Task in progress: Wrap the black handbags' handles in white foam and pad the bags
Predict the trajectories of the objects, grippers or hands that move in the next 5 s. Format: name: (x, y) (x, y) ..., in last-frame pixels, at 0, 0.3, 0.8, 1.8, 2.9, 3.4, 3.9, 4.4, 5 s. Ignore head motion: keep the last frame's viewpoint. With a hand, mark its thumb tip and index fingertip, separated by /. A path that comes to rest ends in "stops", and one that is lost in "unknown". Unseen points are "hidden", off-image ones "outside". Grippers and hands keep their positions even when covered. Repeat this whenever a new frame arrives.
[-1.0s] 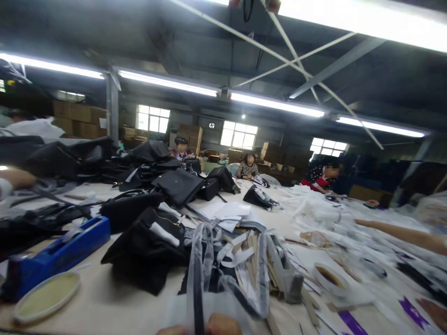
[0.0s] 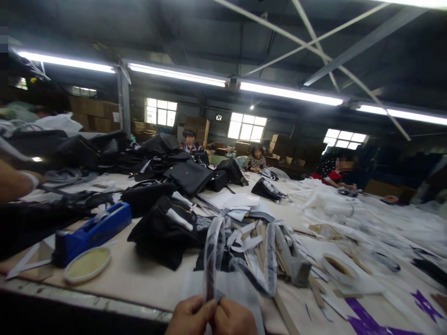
foam-sleeved black bag strap: hidden (222, 266) (215, 270) (216, 281) (216, 287) (214, 295) (217, 291) (214, 298) (222, 302)

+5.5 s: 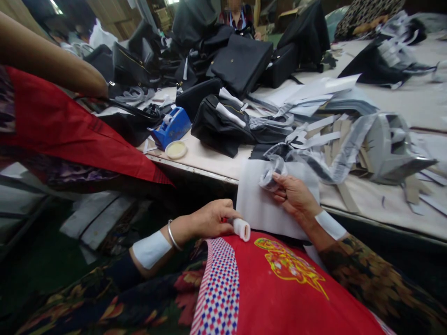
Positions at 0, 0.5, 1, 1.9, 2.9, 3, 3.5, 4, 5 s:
black handbag covered in white foam: (274, 203) (274, 203) (271, 201) (280, 190) stops
foam-sleeved black bag strap: (271, 175) (271, 174) (269, 172) (270, 173) (262, 173) (263, 174) (263, 176) (265, 175) (264, 169)
small folded white foam piece: (241, 229) (214, 238) (219, 236) (256, 193) (248, 192) (249, 193) (254, 193) (255, 190) (253, 182)
left hand: (236, 233)/(245, 228) (235, 217)/(236, 215) (235, 207)/(232, 211) (254, 204)/(260, 196) (248, 191)/(253, 192) (249, 191)/(253, 190) (254, 189)/(254, 191) (257, 186)/(257, 194) (259, 185)/(260, 195)
right hand: (272, 175)/(278, 182) (271, 174)/(278, 180) (272, 172)/(279, 179) (272, 172)/(277, 180) (254, 180)/(261, 192) (251, 185)/(256, 196) (252, 194)/(248, 197) (251, 196)/(248, 198) (255, 199)/(257, 203)

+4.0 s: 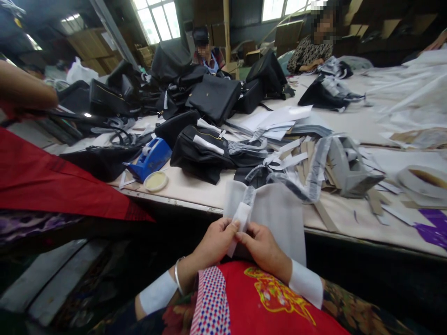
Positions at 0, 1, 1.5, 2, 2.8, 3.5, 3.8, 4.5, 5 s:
small folded white foam piece: (239, 223) (237, 214) (240, 213) (238, 217) (236, 217) (232, 218) (230, 219) (234, 221) (236, 221)
white and brown paper strip: hidden hidden hidden (324, 206) (347, 175) (276, 238) (258, 237) (245, 228) (232, 223)
left hand: (240, 221)/(242, 227) (242, 219)/(245, 228) (236, 224)/(237, 221) (236, 222)/(237, 221) (235, 222)/(237, 222) (236, 220)/(239, 227) (233, 218)/(236, 224) (235, 222)/(231, 214) (235, 225)/(232, 218)
right hand: (235, 233)/(233, 234) (239, 234)/(243, 237) (232, 213)/(231, 215) (307, 171)/(302, 174) (343, 139)/(341, 138) (260, 223)/(258, 205) (250, 235)/(247, 233) (243, 227)/(242, 236) (240, 232)/(242, 239)

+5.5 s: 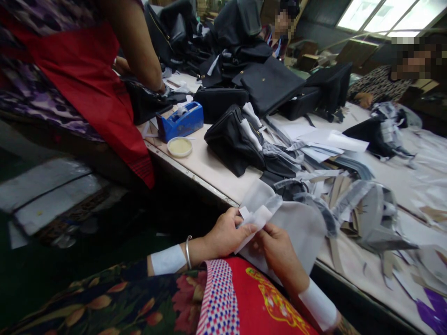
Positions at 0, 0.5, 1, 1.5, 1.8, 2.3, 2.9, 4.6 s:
small folded white foam piece: (257, 223) (256, 225) (258, 225) (250, 228) (254, 230) (252, 233) (252, 234) (266, 232)
white and brown paper strip: (247, 215) (260, 238) (252, 221) (248, 219) (250, 222) (249, 223) (252, 231) (259, 229)
left hand: (258, 227)/(249, 213) (258, 229)/(257, 230) (258, 229)/(256, 231) (256, 234)/(256, 233) (258, 232)/(252, 240) (258, 233)/(255, 241) (259, 239)/(256, 243) (262, 235)/(260, 233)
right hand: (253, 226)/(251, 232) (254, 228)/(254, 234) (272, 245)/(265, 250) (248, 217)/(252, 226) (252, 217)/(247, 213) (249, 220)/(254, 228) (259, 242)/(253, 234) (383, 246)/(379, 259)

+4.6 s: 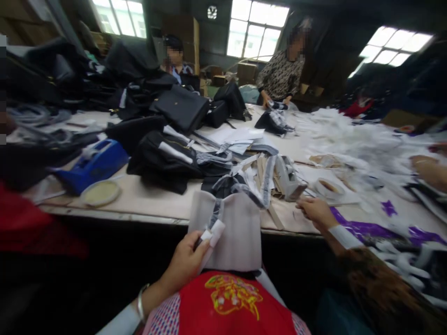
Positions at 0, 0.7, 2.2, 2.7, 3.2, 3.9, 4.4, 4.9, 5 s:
foam-sleeved black bag strap: (214, 220) (211, 225) (213, 215) (209, 238) (213, 236) stops
foam-sleeved black bag strap: (267, 184) (267, 184) (267, 184) (267, 184) (267, 184) (260, 198) (236, 178) (240, 187) (245, 193)
small folded white foam piece: (214, 234) (208, 237) (198, 245) (199, 234) (204, 235) stops
left hand: (210, 239)/(212, 238) (209, 245)/(211, 244) (201, 236)/(207, 235) (203, 233)/(206, 226) (209, 216)/(212, 203) (225, 203)/(228, 195) (254, 202)/(257, 195) (211, 150)/(218, 154) (208, 144)/(217, 148)
right hand: (290, 196)/(293, 207) (212, 240)/(218, 253) (207, 241)/(207, 244) (223, 239)/(217, 233) (235, 224)/(225, 214) (263, 209)/(261, 198) (240, 193)/(230, 185) (269, 226)/(268, 227) (276, 231)/(278, 235)

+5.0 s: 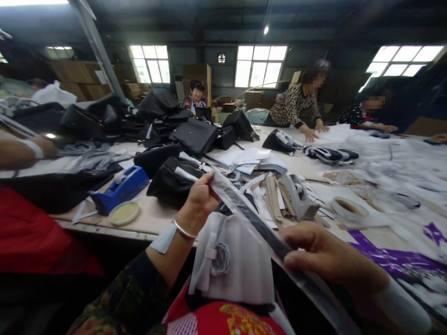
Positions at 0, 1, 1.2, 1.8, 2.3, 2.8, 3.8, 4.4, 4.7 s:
foam-sleeved black bag strap: (250, 214) (253, 209) (251, 213) (245, 217) (261, 203) (265, 211) (262, 210) (256, 207) (256, 215)
left hand: (215, 169)/(223, 173) (261, 202)/(263, 209) (255, 196)/(258, 201) (246, 142)/(245, 150) (247, 151)/(257, 160) (245, 202)/(240, 207) (271, 221)/(259, 231) (256, 232)/(259, 245) (252, 229)/(250, 237)
right hand: (278, 253)/(282, 259) (266, 211)/(257, 208) (249, 235)/(249, 248) (258, 302)/(265, 321) (272, 262)/(274, 283) (267, 240)/(269, 256) (261, 237)/(262, 252) (256, 233)/(261, 244) (256, 239)/(254, 248)

